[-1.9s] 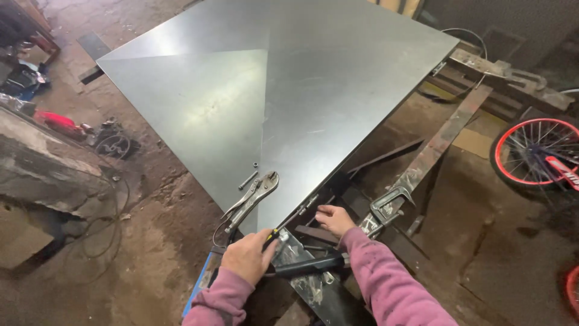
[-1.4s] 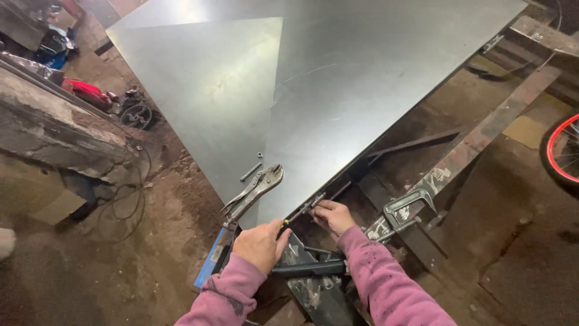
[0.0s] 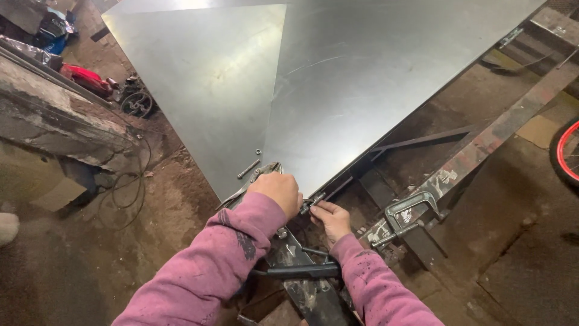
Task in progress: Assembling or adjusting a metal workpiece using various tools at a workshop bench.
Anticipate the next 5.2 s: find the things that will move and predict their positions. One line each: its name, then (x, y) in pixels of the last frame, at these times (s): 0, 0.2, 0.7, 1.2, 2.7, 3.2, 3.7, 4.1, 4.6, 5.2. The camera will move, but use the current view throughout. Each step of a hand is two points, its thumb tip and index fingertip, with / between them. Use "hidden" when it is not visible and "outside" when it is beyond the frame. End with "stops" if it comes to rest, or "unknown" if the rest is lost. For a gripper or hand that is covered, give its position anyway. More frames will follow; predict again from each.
black and yellow screwdriver: hidden hidden (287, 192) (290, 198) (297, 193) (298, 193) (306, 197) stops
left hand: (299, 197)/(286, 198) (297, 202)/(289, 203) (284, 192)/(274, 192) (289, 204)/(277, 203) (292, 187)/(281, 184) (292, 190)/(280, 187) (298, 186)/(293, 185) (311, 196)/(308, 197) (310, 201)/(308, 200) (301, 190)/(294, 185)

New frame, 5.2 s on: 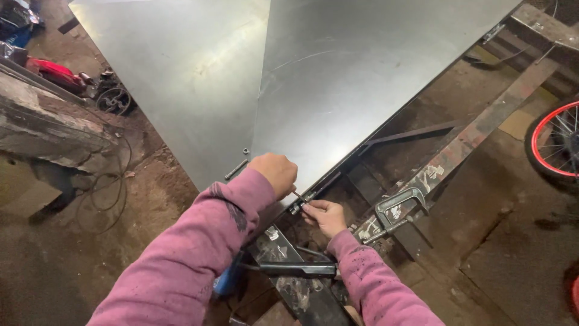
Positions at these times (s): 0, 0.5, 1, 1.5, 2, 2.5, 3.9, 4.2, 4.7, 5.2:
black and yellow screwdriver: (295, 193) (288, 193) (282, 193) (274, 198) (267, 196) (244, 177) (234, 167) (231, 170) (236, 166) (281, 177)
short steel bolt: (236, 169) (236, 169) (236, 169) (236, 169) (236, 169) (236, 169) (236, 169) (231, 174) (232, 171) (282, 185)
small steel nut: (246, 150) (246, 150) (246, 150) (246, 150) (246, 150) (246, 150) (246, 150) (247, 155) (246, 164) (282, 191)
left hand: (290, 187)/(284, 182) (285, 194)/(279, 194) (276, 188)/(265, 188) (269, 196)/(261, 195) (264, 193)/(258, 192) (238, 190)/(236, 197) (239, 184)/(237, 183) (234, 187)/(232, 183) (239, 182)/(236, 179) (280, 198)/(278, 192)
right hand: (307, 207)/(306, 205) (305, 208)/(309, 205) (307, 209)/(309, 205) (309, 208)/(311, 205) (314, 211)/(315, 205) (322, 207)/(323, 218) (259, 157)/(256, 149) (254, 159)/(252, 152) (253, 166)/(249, 163) (313, 188)/(311, 174)

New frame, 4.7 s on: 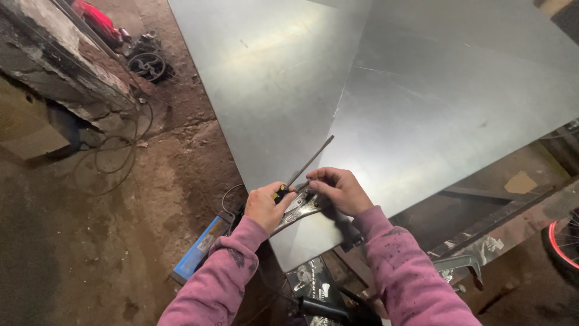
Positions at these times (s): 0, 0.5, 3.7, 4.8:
black and yellow screwdriver: (296, 177) (345, 205) (461, 123) (481, 124)
short steel bolt: (301, 186) (358, 221) hidden (472, 81)
small steel nut: (309, 179) (349, 224) hidden (465, 89)
left hand: (294, 194)/(290, 189) (340, 228)/(336, 220) (474, 140)/(460, 141) (506, 124)/(500, 130)
right hand: (313, 183)/(308, 177) (375, 228)/(373, 212) (516, 198)/(507, 193) (518, 118)/(507, 127)

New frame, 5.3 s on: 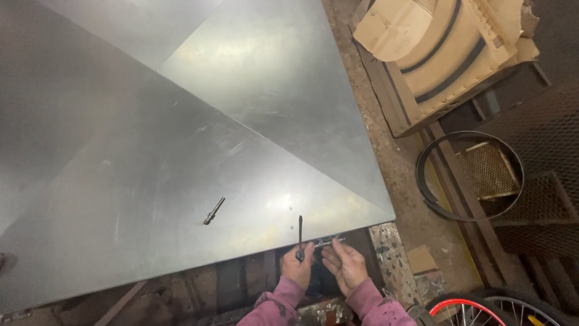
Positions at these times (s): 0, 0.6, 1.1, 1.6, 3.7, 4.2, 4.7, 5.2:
black and yellow screwdriver: (300, 243) (303, 246) (256, 199) (233, 201) stops
steel locking pliers: (3, 263) (3, 263) (3, 263) (3, 263) (3, 263) outside outside (197, 275)
left hand: (311, 245)/(312, 252) (306, 248)/(306, 255) (245, 220)/(244, 214) (294, 256)/(289, 251) outside outside outside (178, 308)/(197, 282)
right hand: (337, 242)/(331, 245) (332, 245)/(325, 248) (300, 244)/(293, 247) (314, 241)/(305, 249) unknown

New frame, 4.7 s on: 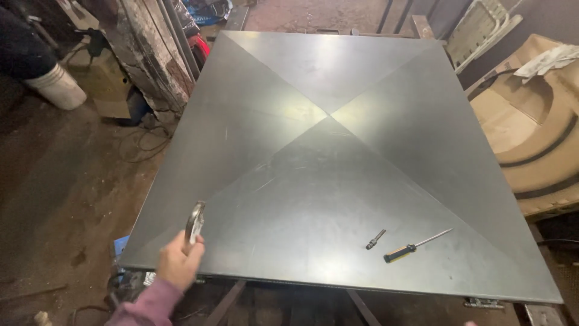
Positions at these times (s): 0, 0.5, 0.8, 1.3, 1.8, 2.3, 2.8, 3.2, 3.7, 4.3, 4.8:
steel locking pliers: (193, 231) (372, 319) outside outside outside outside outside outside outside stops
left hand: (202, 244)/(199, 241) outside/(388, 323) outside/(401, 319) outside/(424, 325) outside outside outside outside outside outside outside

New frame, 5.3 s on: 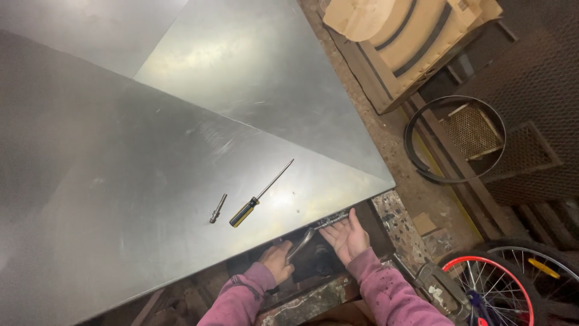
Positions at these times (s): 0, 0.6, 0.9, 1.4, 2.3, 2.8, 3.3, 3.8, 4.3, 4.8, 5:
steel locking pliers: (300, 245) (300, 246) (283, 271) (172, 207) (174, 219) stops
long thin hinge pin: (332, 221) (332, 221) (332, 221) (332, 221) (322, 224) (320, 225) (313, 228) (312, 239) (315, 242) (315, 235) (315, 236)
left hand: (291, 266)/(291, 247) (290, 268)/(291, 250) (275, 289)/(275, 277) (189, 213)/(167, 210) (304, 226)/(312, 235) (301, 230)/(309, 238) (296, 232)/(304, 238) (296, 238)/(302, 248) (301, 240)/(305, 252) (303, 239)/(308, 248) (304, 241)/(309, 249)
right hand: (354, 209)/(331, 209) (356, 208)/(331, 210) (355, 204)/(331, 210) (355, 206)/(332, 210) (341, 212)/(327, 213) (334, 217)/(331, 222) (339, 215)/(333, 218) (341, 214)/(339, 216) stops

